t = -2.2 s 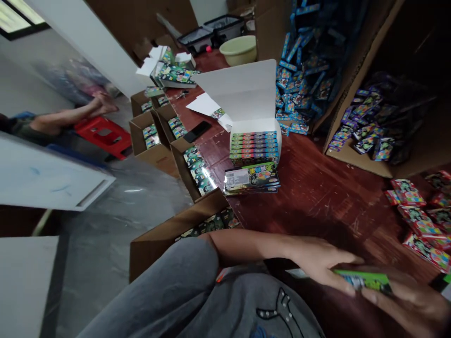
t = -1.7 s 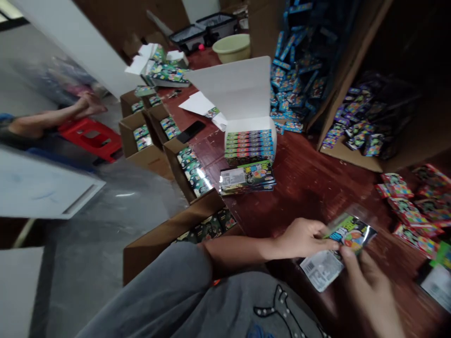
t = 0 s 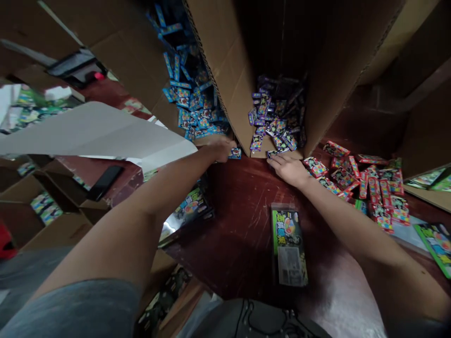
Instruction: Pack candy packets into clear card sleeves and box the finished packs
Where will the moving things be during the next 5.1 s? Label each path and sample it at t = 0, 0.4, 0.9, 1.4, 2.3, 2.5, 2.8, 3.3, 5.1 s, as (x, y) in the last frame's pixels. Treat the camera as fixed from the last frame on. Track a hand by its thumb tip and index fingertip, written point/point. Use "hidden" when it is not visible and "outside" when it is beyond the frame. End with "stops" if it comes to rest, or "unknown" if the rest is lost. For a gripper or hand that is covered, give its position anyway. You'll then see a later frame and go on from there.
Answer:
blue candy packet: (235, 152) (262, 171) (321, 232) (346, 267) (330, 256) stops
purple candy packet: (272, 155) (315, 209) (350, 247) (378, 286) (349, 268) stops
blue candy packet: hidden hidden (223, 187) (223, 187) (257, 207) (266, 213) (282, 222) outside (332, 316)
red candy packet: hidden hidden (354, 219) (354, 219) (344, 209) (360, 233) (395, 284) outside (372, 296)
left hand: (203, 160)/(208, 148) (226, 176)/(232, 160) (284, 219)/(290, 202) (299, 253)/(315, 225) (225, 178)/(227, 170) (218, 175)/(210, 173) (255, 211)/(258, 198) (304, 319)/(315, 287) (320, 278)/(343, 255)
right hand: (246, 163)/(238, 158) (280, 214)/(275, 190) (301, 244)/(303, 208) (323, 272)/(335, 232) (301, 207)/(307, 189) (290, 188)/(293, 172) (338, 261)/(332, 239) (325, 329)/(339, 285) unknown

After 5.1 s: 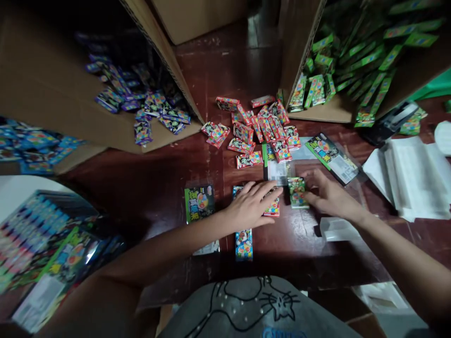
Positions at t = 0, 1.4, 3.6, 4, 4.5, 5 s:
clear sleeve with green printed card: (202, 218) (202, 218) (202, 218) (202, 218) (202, 218) (209, 228)
purple candy packet: hidden (247, 221) (263, 241) stops
red candy packet: (249, 160) (249, 160) (246, 147) (242, 157) (288, 258) (284, 254)
green candy packet: hidden hidden hidden (303, 249) (317, 261) (304, 275)
left hand: (244, 215)/(251, 188) (216, 233)/(212, 217) (224, 163)/(214, 147) (217, 163)/(213, 142) (253, 257)/(265, 225) (179, 239)/(208, 227)

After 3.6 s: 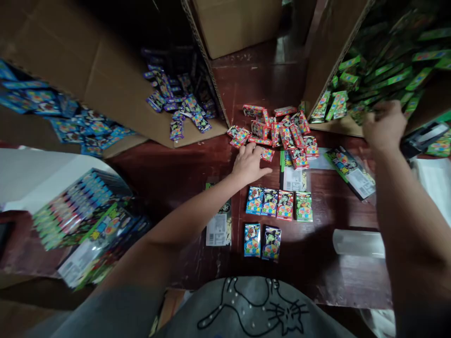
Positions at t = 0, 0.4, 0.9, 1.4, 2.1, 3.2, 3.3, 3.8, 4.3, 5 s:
clear sleeve with green printed card: (218, 216) (218, 216) (218, 216) (222, 217) (207, 231) (220, 241) (222, 245) (224, 245) (226, 246) (229, 245)
blue candy packet: (252, 239) (252, 239) (252, 239) (252, 239) (257, 244) (252, 257) (250, 260) (253, 256) hidden hidden
purple candy packet: (271, 243) (271, 243) (271, 243) (271, 243) (271, 243) (268, 256) (266, 258) (277, 261) (266, 252) (271, 250)
red candy packet: (264, 153) (260, 163) (300, 267) (295, 261) (295, 261) (295, 261) (295, 261) (295, 261) (295, 261) hidden
green candy packet: hidden (316, 256) (330, 272) (316, 281) (308, 275) stops
left hand: (241, 166)/(234, 151) (235, 165)/(233, 145) (262, 261)/(277, 230) (193, 230)/(222, 223) (185, 258)/(204, 229) (211, 261)/(216, 227) (211, 265)/(219, 230) (207, 265)/(216, 231) (211, 264)/(219, 232) (214, 261)/(219, 228)

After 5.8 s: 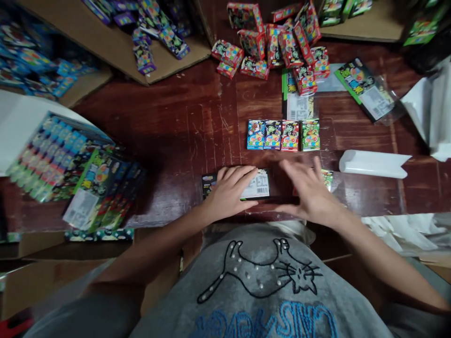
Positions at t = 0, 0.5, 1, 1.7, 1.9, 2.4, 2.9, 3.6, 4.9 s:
clear sleeve with green printed card: (236, 185) (244, 186) (248, 186) (250, 184) (264, 173) (258, 182) (247, 176) (268, 185) (343, 192)
green candy packet: (326, 179) (304, 191) (293, 186) (287, 184) (289, 159) hidden hidden hidden hidden
curled white sticker sheet: (374, 163) (374, 163) (374, 163) (374, 163) (374, 163) (374, 163) (374, 163) (374, 163) (384, 162)
left hand: (227, 197)/(231, 167) (232, 200)/(241, 170) (237, 199)/(243, 169) (240, 195)/(245, 164) (250, 183)/(239, 146) (230, 168)/(228, 154) (215, 154)/(218, 147) (234, 161)/(232, 159) (373, 126)/(368, 117)
right hand: (249, 208)/(256, 158) (258, 203)/(249, 180) (266, 198)/(257, 169) (257, 196)/(250, 168) (259, 179)/(262, 148) (251, 168)/(251, 148) (239, 162)/(236, 147) (256, 162)/(249, 161) (405, 140)/(393, 139)

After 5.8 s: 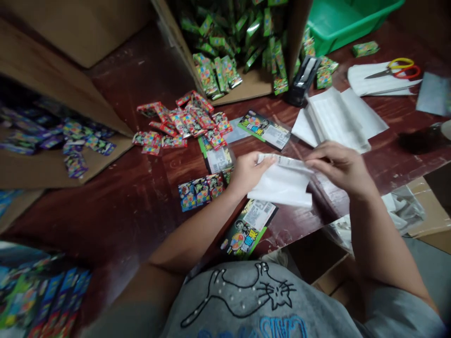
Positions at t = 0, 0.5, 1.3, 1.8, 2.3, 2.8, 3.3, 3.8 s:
clear sleeve with green printed card: (249, 228) (243, 237) (183, 272) (121, 260) (131, 277) (121, 294) (125, 294) (113, 305)
curled white sticker sheet: (282, 181) (267, 154) stops
left hand: (247, 155)/(240, 158) (226, 212)/(230, 208) (184, 244)/(179, 233) (109, 276)/(100, 261) (140, 268)/(136, 244) (129, 257)/(134, 248) (129, 250)/(134, 248) (134, 263)/(135, 257)
right hand: (279, 159)/(277, 159) (251, 208)/(252, 177) (188, 237)/(170, 216) (155, 233)/(163, 199) (154, 248)/(148, 220) (148, 251)/(139, 216) (138, 250)/(141, 208) (150, 256)/(131, 228)

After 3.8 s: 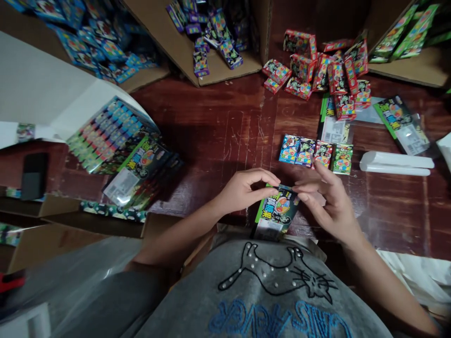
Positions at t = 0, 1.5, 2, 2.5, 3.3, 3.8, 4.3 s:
clear sleeve with green printed card: (276, 212) hidden (122, 170) stops
clear sleeve with green printed card: (402, 125) (402, 125) (421, 136) outside (292, 188) (272, 174) (274, 182)
right hand: (272, 192)/(286, 158) (403, 124)/(415, 115) (360, 111)/(370, 110) outside (273, 172)/(279, 157) (277, 168)/(272, 160) (255, 174)/(256, 173)

